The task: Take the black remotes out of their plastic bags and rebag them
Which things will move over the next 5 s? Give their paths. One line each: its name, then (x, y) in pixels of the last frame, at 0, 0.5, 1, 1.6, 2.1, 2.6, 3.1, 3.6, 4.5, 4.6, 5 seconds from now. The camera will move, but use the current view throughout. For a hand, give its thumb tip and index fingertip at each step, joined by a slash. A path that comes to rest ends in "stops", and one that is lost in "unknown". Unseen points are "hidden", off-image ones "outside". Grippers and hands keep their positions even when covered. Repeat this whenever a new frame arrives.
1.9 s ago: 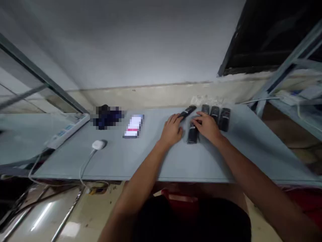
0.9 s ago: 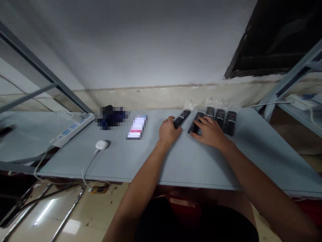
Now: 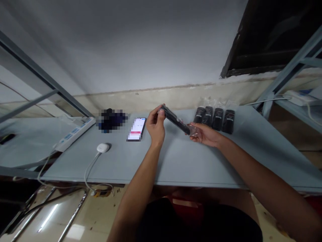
black remote control: (177, 121) (180, 124) (180, 126) (181, 124) (190, 131) (188, 130) (189, 129) (207, 117) (194, 115) (194, 117) (192, 123)
clear plastic bag: (179, 122) (182, 125) (175, 124) (176, 123) (186, 132) (183, 133) (180, 132) (177, 132) (181, 135) stops
left hand: (161, 111)/(161, 107) (162, 111)/(165, 108) (156, 111)/(153, 104) (161, 113)/(151, 105) (189, 137)/(192, 127) (185, 136)/(188, 126) (184, 136)/(186, 126) (180, 135)/(181, 126) (192, 140)/(192, 128) (191, 131)/(192, 123) (194, 128)/(200, 121)
right hand: (189, 124)/(187, 126) (193, 127)/(190, 129) (194, 132)/(191, 130) (194, 128)/(192, 127) (195, 130)/(192, 130) (195, 128)/(199, 128) (197, 127)/(199, 130) (222, 105)/(221, 107) (195, 122)/(195, 115) (195, 121)/(198, 115) (196, 125)/(195, 124)

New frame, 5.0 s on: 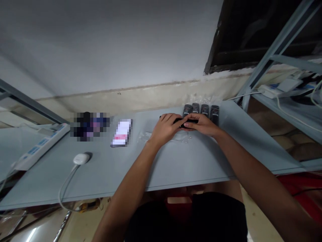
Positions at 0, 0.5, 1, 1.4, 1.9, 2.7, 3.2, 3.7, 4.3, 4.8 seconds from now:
black remote control: (180, 121) (175, 120) (168, 118) (167, 118) (167, 119) (167, 119) (167, 119) (169, 118) (178, 125) (181, 116)
black battery cover: hidden (188, 118) (186, 115) (185, 116) (184, 117) (185, 117) (184, 117) (188, 113) (187, 125) hidden
left hand: (182, 127)/(188, 118) (168, 125)/(171, 117) (163, 123)/(165, 115) (162, 123)/(165, 116) (162, 123)/(164, 116) (162, 124)/(165, 117) (162, 124)/(165, 117) (165, 123)/(168, 116) (179, 130)/(182, 122) (180, 127)/(183, 119)
right hand: (184, 124)/(183, 122) (186, 120)/(186, 115) (188, 120)/(186, 114) (187, 121)/(186, 111) (187, 121)/(185, 111) (187, 122)/(185, 111) (187, 122)/(185, 110) (191, 111)/(188, 112) (184, 120)/(187, 125) (186, 120)/(184, 119)

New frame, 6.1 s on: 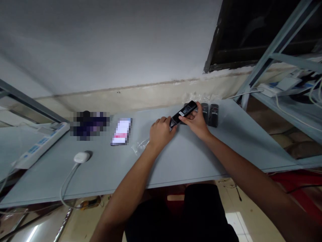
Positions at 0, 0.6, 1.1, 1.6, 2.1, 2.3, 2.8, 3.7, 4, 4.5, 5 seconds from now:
black remote control: (183, 114) (180, 121) (178, 129) (175, 153) (173, 155) (173, 155) (173, 153) (175, 144) (177, 147) (182, 143) (180, 142)
clear plastic bag: (148, 140) (164, 150) (172, 154) (175, 150) (174, 151) (174, 151) (173, 149) (174, 142) (177, 145) (182, 141) (181, 140)
left hand: (175, 127)/(171, 120) (173, 124)/(176, 127) (176, 126)/(175, 129) (175, 124)/(176, 126) (176, 123)/(176, 124) (176, 123)/(176, 122) (178, 121)/(174, 121) (174, 124)/(173, 123) (172, 127)/(176, 126) (174, 127)/(174, 126) (181, 133)/(178, 136)
right hand: (180, 117)/(196, 100) (179, 122)/(186, 105) (180, 124)/(181, 112) (176, 128)/(179, 132) (178, 126)/(180, 133) (179, 125)/(181, 128) (180, 123)/(179, 123) (180, 126)/(176, 123) (181, 126)/(180, 128) (180, 127)/(185, 123) (181, 125)/(185, 120)

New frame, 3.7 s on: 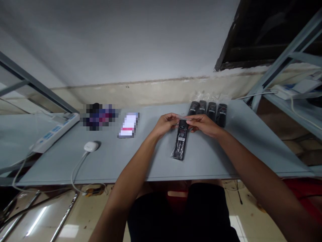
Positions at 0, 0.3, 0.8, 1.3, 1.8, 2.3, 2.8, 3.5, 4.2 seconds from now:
black remote control: (181, 140) (183, 143) (190, 140) (188, 138) (185, 134) (182, 120) (180, 110) (183, 109) (181, 111)
clear plastic bag: (181, 138) (183, 141) (191, 138) (189, 136) (185, 132) (183, 117) (181, 107) (183, 106) (183, 111)
black remote in plastic bag: (212, 111) (212, 111) (212, 111) (212, 111) (212, 111) (212, 111) (212, 111) (204, 110) (201, 105)
black remote control: (221, 115) (221, 115) (221, 115) (221, 115) (221, 115) (221, 115) (221, 108) (216, 110) (213, 98)
clear plastic bag: (222, 112) (222, 112) (222, 112) (222, 112) (222, 112) (222, 112) (221, 106) (214, 108) (214, 92)
left hand: (181, 120)/(180, 120) (178, 123)/(183, 122) (180, 123)/(180, 122) (187, 130)/(183, 133) (187, 126)/(184, 126) (181, 128)/(182, 115) (180, 117)/(180, 109) (182, 126)/(187, 113) (201, 122)/(194, 110)
right hand: (187, 123)/(183, 119) (188, 122)/(186, 125) (187, 124)/(191, 120) (188, 122)/(192, 117) (187, 121)/(190, 121) (203, 105)/(201, 103) (215, 113)/(213, 108) (209, 118)/(217, 112) (204, 106)/(203, 102)

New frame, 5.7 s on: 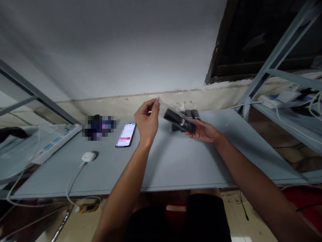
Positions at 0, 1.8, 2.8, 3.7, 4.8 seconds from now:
black remote control: (180, 121) (183, 119) (175, 130) (165, 126) (166, 127)
clear plastic bag: (176, 117) (167, 138) (165, 142) stops
left hand: (158, 101)/(159, 100) (176, 142)/(179, 134) (176, 135)/(180, 128) (162, 131)/(166, 123) (162, 131)/(166, 124)
right hand: (193, 120)/(186, 121) (185, 128)/(186, 124) (180, 132)/(181, 129) (188, 127)/(187, 122) (187, 129)/(187, 119)

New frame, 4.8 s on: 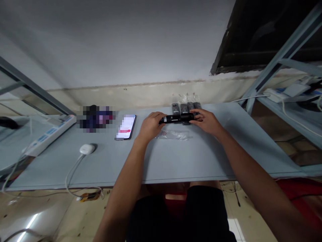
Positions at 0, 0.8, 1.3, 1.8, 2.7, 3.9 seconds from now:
black remote control: (171, 119) (171, 119) (170, 119) (171, 119) (183, 125) (195, 114)
clear plastic bag: (171, 135) (171, 135) (171, 135) (171, 135) (171, 135) (163, 138)
black battery cover: (188, 117) (188, 117) (187, 117) (188, 116) (190, 125) hidden
left hand: (163, 123)/(168, 117) (163, 124)/(167, 117) (163, 124)/(167, 117) (163, 124)/(167, 117) (178, 129)/(185, 123) (177, 139)/(180, 127)
right hand: (190, 122)/(190, 112) (190, 122)/(190, 112) (189, 122)/(189, 112) (189, 120)/(190, 111) (187, 122)/(189, 125) (193, 116)/(211, 97)

